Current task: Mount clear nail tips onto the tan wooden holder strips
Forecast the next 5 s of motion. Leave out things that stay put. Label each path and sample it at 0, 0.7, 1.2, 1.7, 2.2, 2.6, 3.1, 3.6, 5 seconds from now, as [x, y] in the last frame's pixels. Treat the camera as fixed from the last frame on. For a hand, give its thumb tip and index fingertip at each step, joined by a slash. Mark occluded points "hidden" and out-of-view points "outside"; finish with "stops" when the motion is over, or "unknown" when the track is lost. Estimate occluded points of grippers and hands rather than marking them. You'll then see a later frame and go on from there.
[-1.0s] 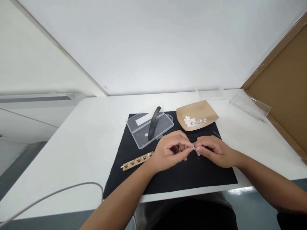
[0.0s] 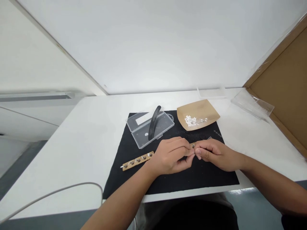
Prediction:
left hand: [193, 153]/[193, 157] [192, 149]/[192, 150] [190, 147]/[193, 148] [189, 149]/[188, 153] [194, 151]/[188, 156] [193, 151]/[192, 153] [195, 150]/[194, 150] [192, 150]/[192, 153] [195, 150]/[194, 149]
right hand: [194, 151]/[201, 160] [194, 151]/[196, 155] [193, 149]/[193, 151] [192, 152]/[192, 153] [193, 152]/[199, 162] [196, 148]/[203, 160] [195, 149]/[197, 156] [196, 151]/[197, 159] [195, 148]/[196, 149]

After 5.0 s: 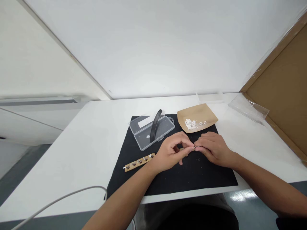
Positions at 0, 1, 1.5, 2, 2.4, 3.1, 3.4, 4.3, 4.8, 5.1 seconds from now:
small metal nail stand: [195, 148] [194, 149] [195, 149] [195, 147] [194, 143] [196, 147] [196, 147] [193, 146] [193, 141] [193, 142]
left hand: [194, 150]/[193, 149] [192, 150]/[192, 150] [193, 148]/[191, 150] [192, 146]/[192, 147] [192, 147]/[195, 141] [193, 151]/[196, 149] [195, 151]/[195, 150] [194, 150]/[189, 148] [194, 144]/[194, 142] [192, 144]/[194, 144]
right hand: [195, 148]/[195, 150] [194, 150]/[195, 154] [193, 154]/[195, 152] [195, 149]/[198, 153] [197, 143]/[202, 153] [197, 145]/[204, 156] [196, 147]/[202, 156] [192, 147]/[193, 146] stops

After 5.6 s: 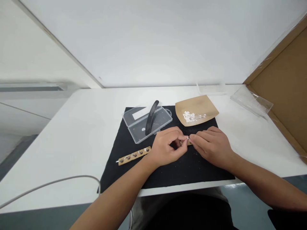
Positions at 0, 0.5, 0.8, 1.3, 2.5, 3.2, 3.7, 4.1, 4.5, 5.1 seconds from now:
small metal nail stand: [188, 138] [186, 142] [187, 144] [189, 143] [191, 143] [190, 142] [188, 138] [199, 127] [206, 119] [201, 139]
left hand: [188, 140]/[189, 142] [185, 144]/[181, 150] [187, 147]/[182, 150] [192, 147]/[184, 150] [191, 142]/[191, 144] [191, 140]/[189, 144] [188, 133]/[185, 137] [188, 118]/[188, 120] [189, 109]/[192, 109] [192, 148]/[189, 138]
right hand: [192, 139]/[194, 144] [189, 143]/[192, 148] [190, 146]/[190, 151] [191, 144]/[192, 152] [192, 142]/[192, 150] [192, 144]/[189, 145] [193, 141]/[188, 139] [201, 128]/[198, 126] [207, 119]/[206, 118] [200, 138]/[201, 138]

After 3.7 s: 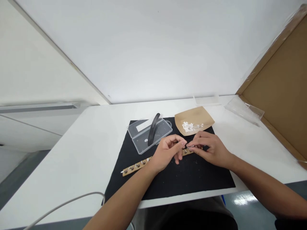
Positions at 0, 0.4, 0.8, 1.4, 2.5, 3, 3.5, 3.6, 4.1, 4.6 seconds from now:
small metal nail stand: [187, 146] [197, 136] [203, 128] [201, 147] [200, 147] stops
clear nail tip: hidden hidden [205, 143] [205, 143] [205, 143] [205, 143] [205, 143] [205, 143] [205, 143] [199, 154]
left hand: [187, 141]/[185, 146] [187, 128]/[187, 129] [187, 119]/[190, 119] [192, 156]/[189, 146] [190, 154]/[188, 151] [190, 154]/[188, 151] [188, 153]/[187, 150] [188, 153]/[187, 151] [187, 155]/[187, 151] [193, 158]/[199, 152]
right hand: [191, 149]/[187, 147] [198, 136]/[195, 135] [203, 128]/[203, 127] [199, 146]/[200, 146] [199, 147]/[199, 148] [199, 147]/[198, 148] [208, 145]/[206, 140] [208, 146]/[205, 141] [206, 142]/[205, 145] [201, 156]/[201, 156]

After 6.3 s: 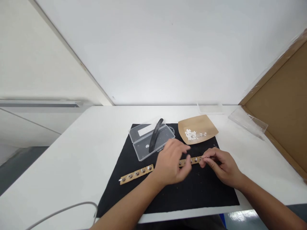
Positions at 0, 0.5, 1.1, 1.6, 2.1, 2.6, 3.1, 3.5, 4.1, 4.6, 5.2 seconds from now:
dark curved nail file: [154, 135] [156, 130] [162, 128] [191, 136] [189, 137] stops
clear nail tip: [202, 158] [211, 146] [205, 152] [203, 133] [197, 132] [197, 131] [194, 133] [194, 132] [194, 132] [192, 136] [194, 132]
left hand: [186, 154]/[189, 149] [159, 135]/[153, 135] [159, 133]/[159, 131] [188, 140]/[191, 139] stops
right hand: [204, 159]/[202, 162] [215, 147]/[214, 146] [207, 153]/[204, 152] [205, 134]/[207, 139] [199, 132]/[201, 136] [198, 132]/[200, 136] [195, 134]/[197, 139] [194, 135]/[196, 140] [196, 132]/[198, 138] [194, 134]/[196, 139] [194, 134]/[197, 140]

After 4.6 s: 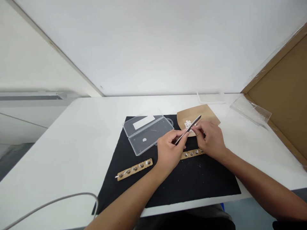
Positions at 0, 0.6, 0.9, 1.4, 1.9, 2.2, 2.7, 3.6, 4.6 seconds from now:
dark curved nail file: [188, 130] [188, 127] [188, 128] [187, 130] [187, 129] [187, 130] [161, 124] [161, 128] [161, 128]
clear nail tip: [192, 127] [194, 123] [195, 121] [193, 125] [195, 122] [194, 124] [191, 131] [192, 137] [189, 145]
left hand: [189, 133]/[189, 131] [188, 133]/[189, 131] [188, 133]/[189, 132] [188, 133]/[189, 132] [187, 134]/[188, 132] [187, 134]/[189, 132] [162, 125]/[163, 123] [191, 137]/[192, 137] [182, 133]/[178, 140]
right hand: [194, 125]/[197, 131] [195, 125]/[198, 131] [196, 124]/[199, 130] [195, 125]/[197, 130] [197, 123]/[199, 129] [197, 123]/[199, 129] [193, 129]/[198, 135] [196, 138]/[198, 144] [185, 148]/[189, 142]

